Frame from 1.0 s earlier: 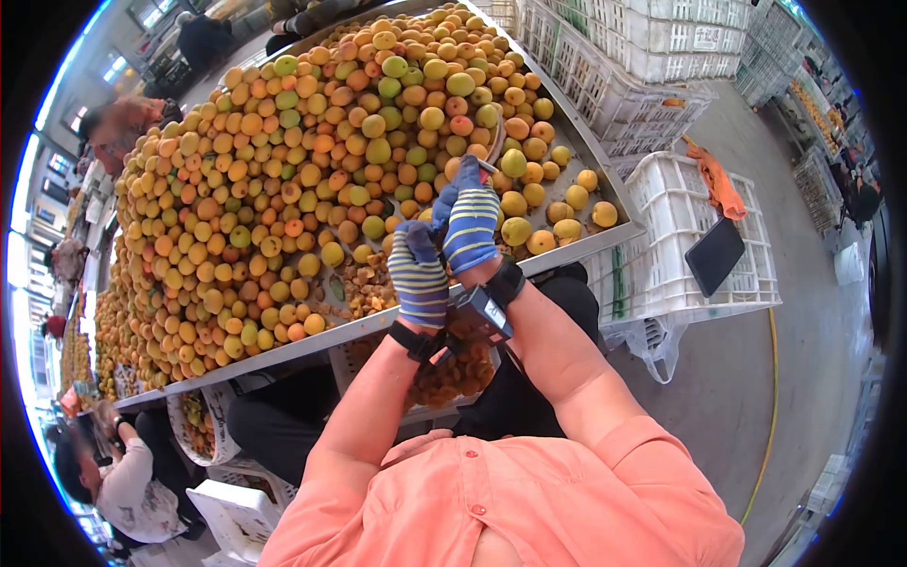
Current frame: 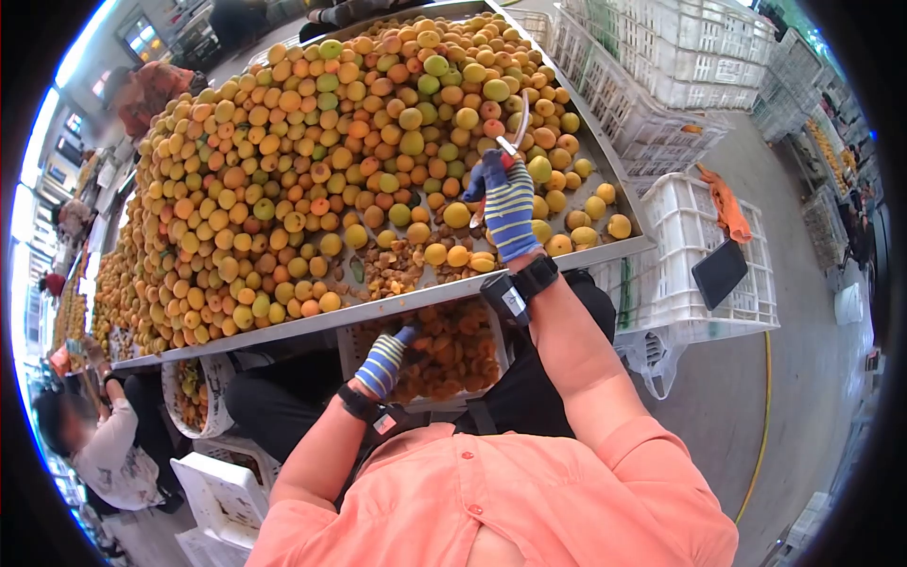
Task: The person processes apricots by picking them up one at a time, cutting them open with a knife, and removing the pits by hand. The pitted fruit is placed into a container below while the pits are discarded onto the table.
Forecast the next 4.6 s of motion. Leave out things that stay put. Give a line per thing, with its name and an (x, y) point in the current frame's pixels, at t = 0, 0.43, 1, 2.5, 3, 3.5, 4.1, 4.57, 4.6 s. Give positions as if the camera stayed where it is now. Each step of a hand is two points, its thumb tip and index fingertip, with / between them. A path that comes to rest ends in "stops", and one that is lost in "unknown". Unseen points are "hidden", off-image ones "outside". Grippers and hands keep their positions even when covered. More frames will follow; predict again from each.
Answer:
curved knife: (512, 146) (502, 142) (474, 158) (428, 202) (415, 215) (415, 215) (413, 219) stops
yellow apricot: (418, 232) (423, 219) (431, 201) (405, 216) (392, 216) (395, 214) (396, 216) (390, 219) (389, 219)
left hand: (421, 327)/(423, 328) (455, 236)/(445, 212) (434, 210)/(428, 187) (407, 208)/(409, 201) (376, 209)/(391, 200) (388, 208)/(398, 200) (378, 203)/(407, 201) (366, 205)/(405, 207) (366, 205)/(404, 207)
right hand: (489, 150)/(483, 163) (491, 159)/(496, 165) (481, 168)/(472, 194) (426, 213)/(424, 236) (417, 227)/(419, 247) (422, 237)/(430, 244) (415, 237)/(431, 242) stops

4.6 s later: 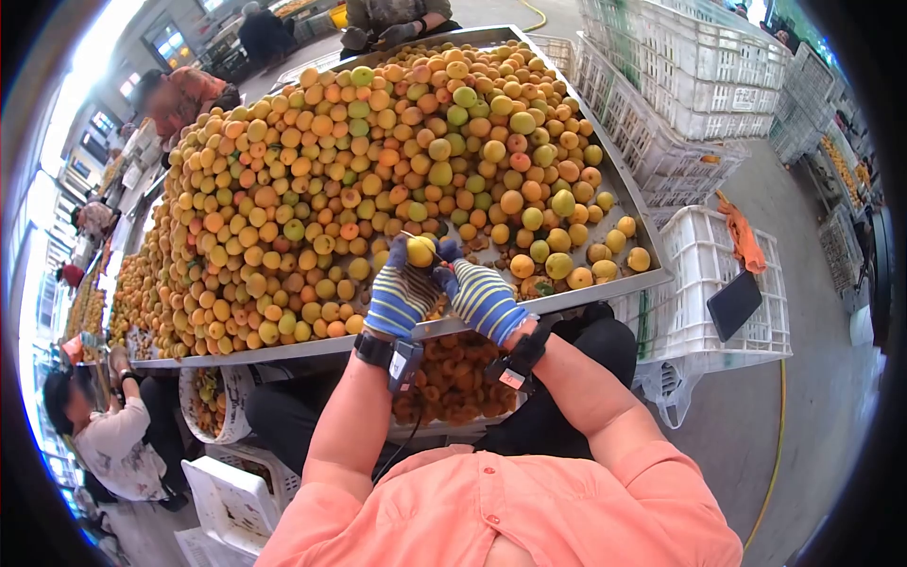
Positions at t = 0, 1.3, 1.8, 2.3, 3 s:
curved knife: (437, 254) (428, 259) (463, 221) (463, 223) (531, 199)
yellow apricot: (419, 251) (403, 256) (434, 267) (442, 279) (480, 288)
left hand: (397, 236)/(433, 238) (398, 255)/(410, 239) (422, 263)/(445, 234) (430, 271)/(447, 258) (459, 255)/(484, 265)
right hand: (440, 273)/(454, 272) (433, 286)/(444, 283) (455, 249)/(470, 243) (457, 246)/(470, 253) (500, 206)/(494, 223)

